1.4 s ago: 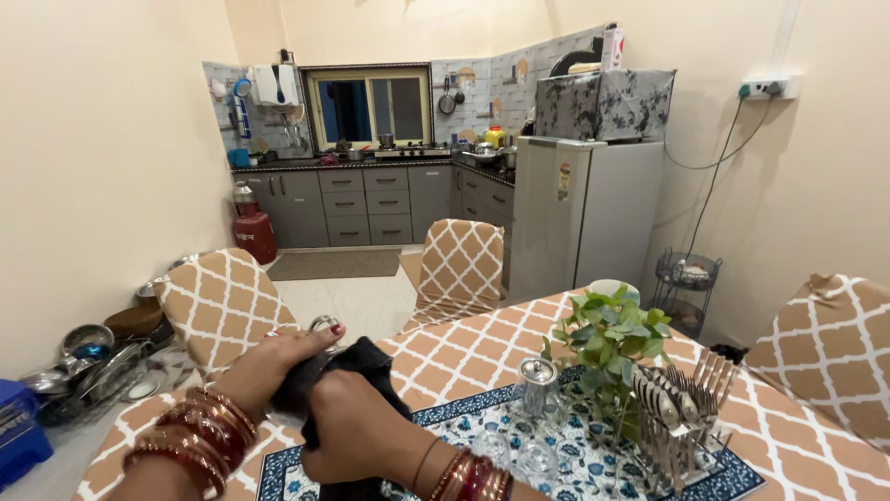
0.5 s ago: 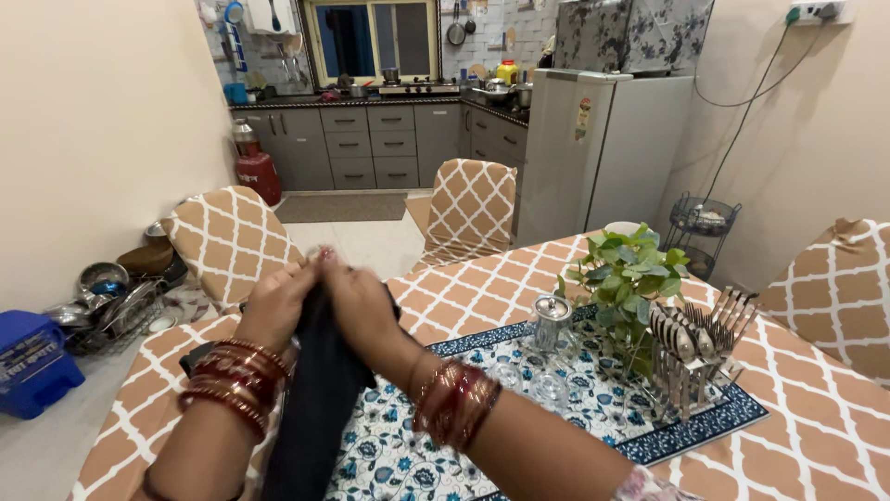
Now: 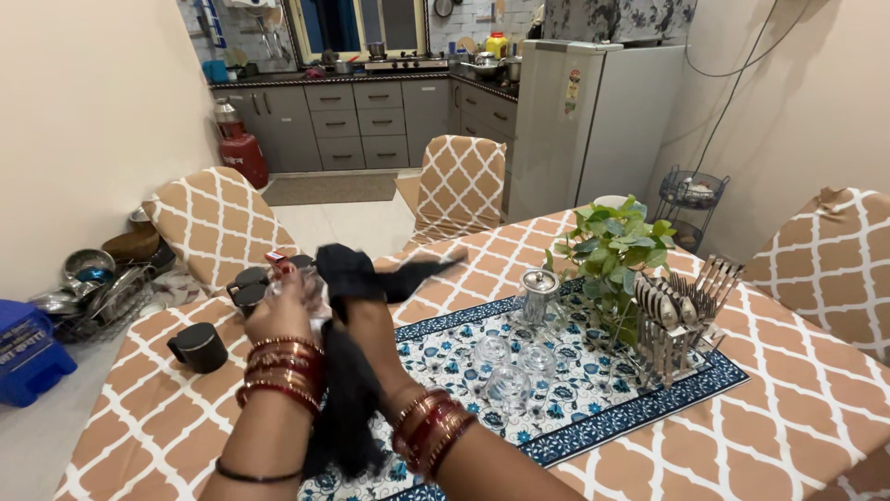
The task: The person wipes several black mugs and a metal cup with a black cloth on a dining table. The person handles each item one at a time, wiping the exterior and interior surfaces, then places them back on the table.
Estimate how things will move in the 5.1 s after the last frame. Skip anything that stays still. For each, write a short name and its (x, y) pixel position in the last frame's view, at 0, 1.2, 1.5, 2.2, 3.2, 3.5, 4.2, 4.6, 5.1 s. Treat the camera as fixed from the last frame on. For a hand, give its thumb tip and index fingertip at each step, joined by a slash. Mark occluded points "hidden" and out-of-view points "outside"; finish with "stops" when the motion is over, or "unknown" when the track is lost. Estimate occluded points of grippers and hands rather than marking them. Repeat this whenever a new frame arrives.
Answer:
black cloth: (348, 355) (342, 367) (354, 366) (348, 378) (399, 391) (393, 373) (373, 367) (383, 376) (400, 348)
clear drinking glass: (299, 292) (289, 343) (320, 302) (350, 289) (351, 346) (352, 330) (341, 293) (349, 285) (343, 307)
left hand: (288, 270)/(300, 279) (307, 291)/(330, 303) (326, 286)/(345, 274) (349, 253)/(377, 263) (353, 289)/(367, 314) (353, 301)/(371, 304) (361, 289)/(327, 276) (374, 290)/(326, 278) (340, 294)/(347, 288)
right hand: (324, 291)/(336, 275) (268, 411)/(324, 388) (301, 302)/(310, 332) (342, 279)/(330, 291) (354, 264)/(369, 307) (362, 262)/(375, 286) (380, 270)/(365, 278) (387, 289)/(368, 292) (367, 257)/(365, 267)

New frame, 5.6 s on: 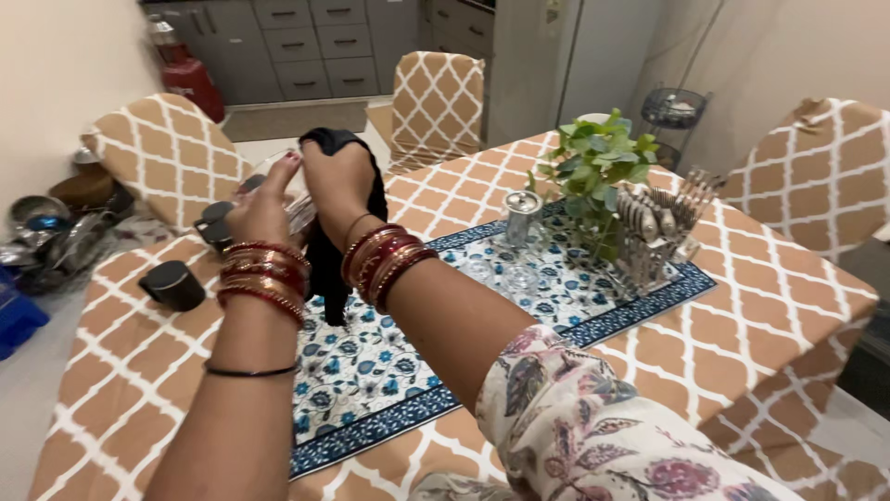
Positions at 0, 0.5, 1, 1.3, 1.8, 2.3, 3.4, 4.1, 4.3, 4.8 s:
black cloth: (327, 244) (359, 158) (336, 273) (375, 256) (333, 254) (346, 245) (328, 281) (362, 294) (354, 291) (356, 275)
clear drinking glass: (295, 202) (289, 205) (298, 187) (310, 206) (259, 172) (256, 166) (343, 152) (329, 177) (313, 186) (312, 209)
left hand: (291, 158)/(272, 179) (259, 132)/(290, 140) (320, 174)/(290, 184) (332, 198)/(278, 193) (267, 152)/(269, 135) (258, 94)/(278, 149) (333, 150)/(350, 142) (356, 161)/(351, 183) (331, 161)/(335, 176) (296, 148)/(318, 167)
right hand: (305, 138)/(320, 170) (270, 128)/(312, 158) (355, 161)/(325, 182) (403, 154)/(386, 167) (230, 154)/(249, 177) (274, 224)/(262, 176) (318, 203)/(309, 184) (344, 202)/(346, 198) (349, 191)/(346, 190) (323, 165)/(319, 200)

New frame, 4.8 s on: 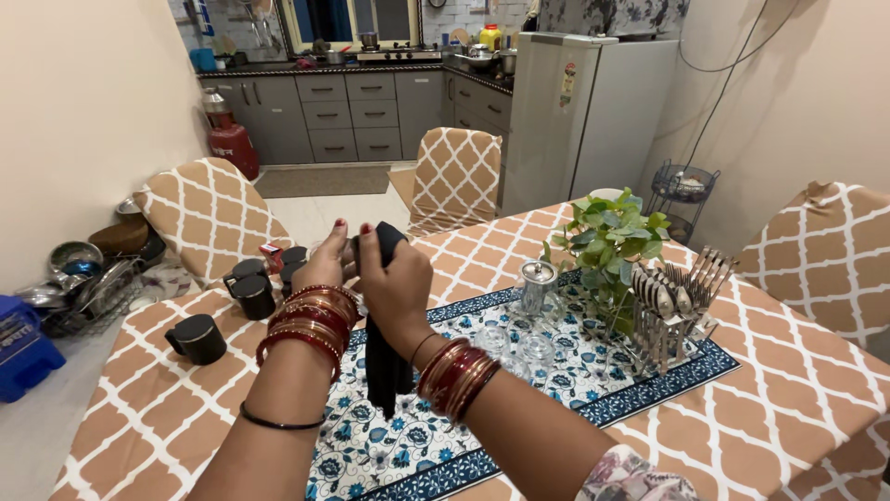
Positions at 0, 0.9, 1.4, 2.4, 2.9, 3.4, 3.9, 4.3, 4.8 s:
black cloth: (384, 334) (377, 348) (421, 375) hidden hidden (449, 467) stops
clear drinking glass: (348, 271) (356, 283) (383, 327) (451, 331) (479, 332) (498, 362) (491, 362) stops
left hand: (339, 219)/(355, 235) (359, 239)/(374, 255) (378, 277)/(397, 285) (424, 299)/(417, 329) (458, 314)/(464, 347) (506, 384)/(472, 365) (497, 390)/(463, 361) (492, 387)/(458, 340) (489, 400)/(466, 340)
right hand: (365, 237)/(357, 265) (375, 235)/(384, 266) (384, 273)/(402, 295) (443, 298)/(452, 312) (482, 303)/(492, 310) (519, 383)/(542, 371) (506, 391)/(527, 373) (514, 397)/(528, 366) (524, 386)/(525, 359)

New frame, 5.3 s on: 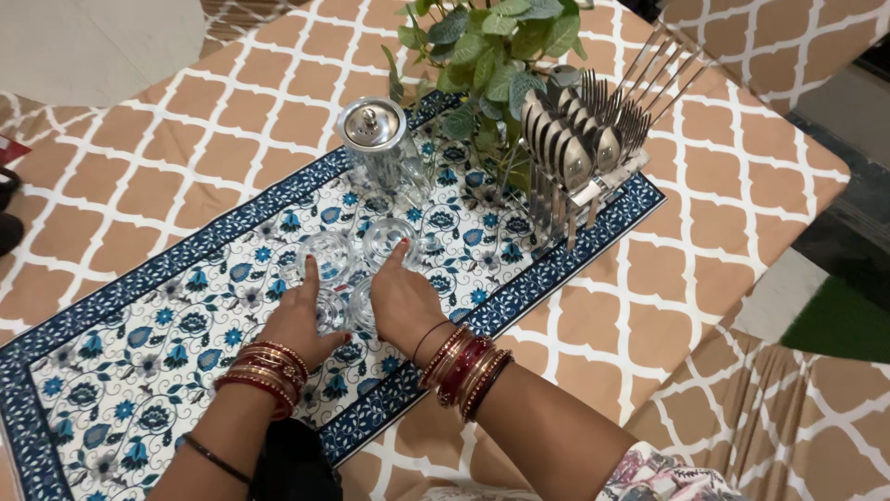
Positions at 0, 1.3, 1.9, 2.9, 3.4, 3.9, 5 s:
clear drinking glass: (331, 309) (242, 273) stops
left hand: (349, 341)/(306, 257) (349, 332)/(314, 259) (271, 320)/(230, 249) outside outside outside outside
right hand: (395, 313)/(409, 242) (363, 273)/(351, 221) (286, 303)/(262, 242) outside outside outside outside

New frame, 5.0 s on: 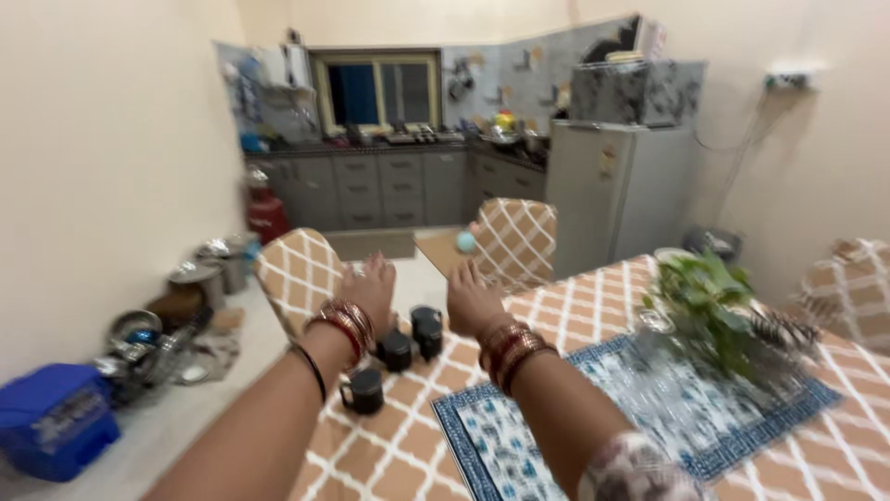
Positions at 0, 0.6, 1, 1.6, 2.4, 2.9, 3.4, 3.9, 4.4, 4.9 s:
black mug: (364, 391) (364, 391) (364, 391) (364, 391) (364, 391) (345, 400) (368, 416) (487, 459) (511, 468) (534, 477)
left hand: (393, 318)/(387, 261) (383, 338)/(377, 286) (377, 414)/(386, 366) (329, 444)/(333, 399) (311, 415)/(317, 383) (342, 425)/(356, 383) (360, 435)/(379, 402) (466, 470)/(497, 437) (527, 470)/(559, 434) (516, 496)/(547, 459)
right hand: (465, 308)/(457, 271) (503, 337)/(483, 286) (528, 445)/(516, 385) (404, 460)/(417, 423) (316, 457)/(340, 412) (331, 433)/(359, 389) (350, 448)/(392, 398) (465, 469)/(502, 432) (567, 494)/(584, 471) outside

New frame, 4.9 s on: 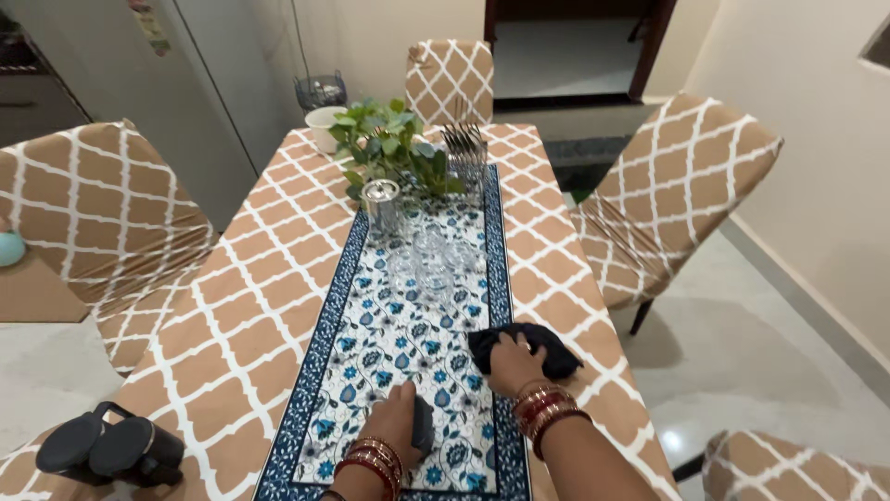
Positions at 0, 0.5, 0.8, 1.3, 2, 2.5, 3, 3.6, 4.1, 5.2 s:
black cloth: (528, 348) (481, 390) (399, 396) (341, 500) outside outside outside (315, 466) (345, 460) (212, 395)
black mug: (416, 423) (389, 409) (354, 371) (275, 443) (266, 409) (211, 434) (219, 439) (256, 400) (234, 465) (207, 406)
left hand: (419, 457)/(410, 396) (407, 425)/(373, 381) (378, 384)/(347, 362) (302, 441)/(298, 400) (216, 386)/(261, 380) (225, 419)/(264, 411) (236, 429)/(274, 417) (311, 415)/(238, 364) (289, 490)/(225, 415) (267, 393)/(223, 359)
right hand: (492, 377)/(494, 361) (507, 358)/(503, 347) (436, 320)/(426, 295) (341, 356)/(347, 352) (278, 435)/(292, 376) (245, 429)/(267, 369) (249, 429)/(254, 410) (342, 385)/(316, 377) (344, 385)/(364, 368) (229, 396)/(257, 354)

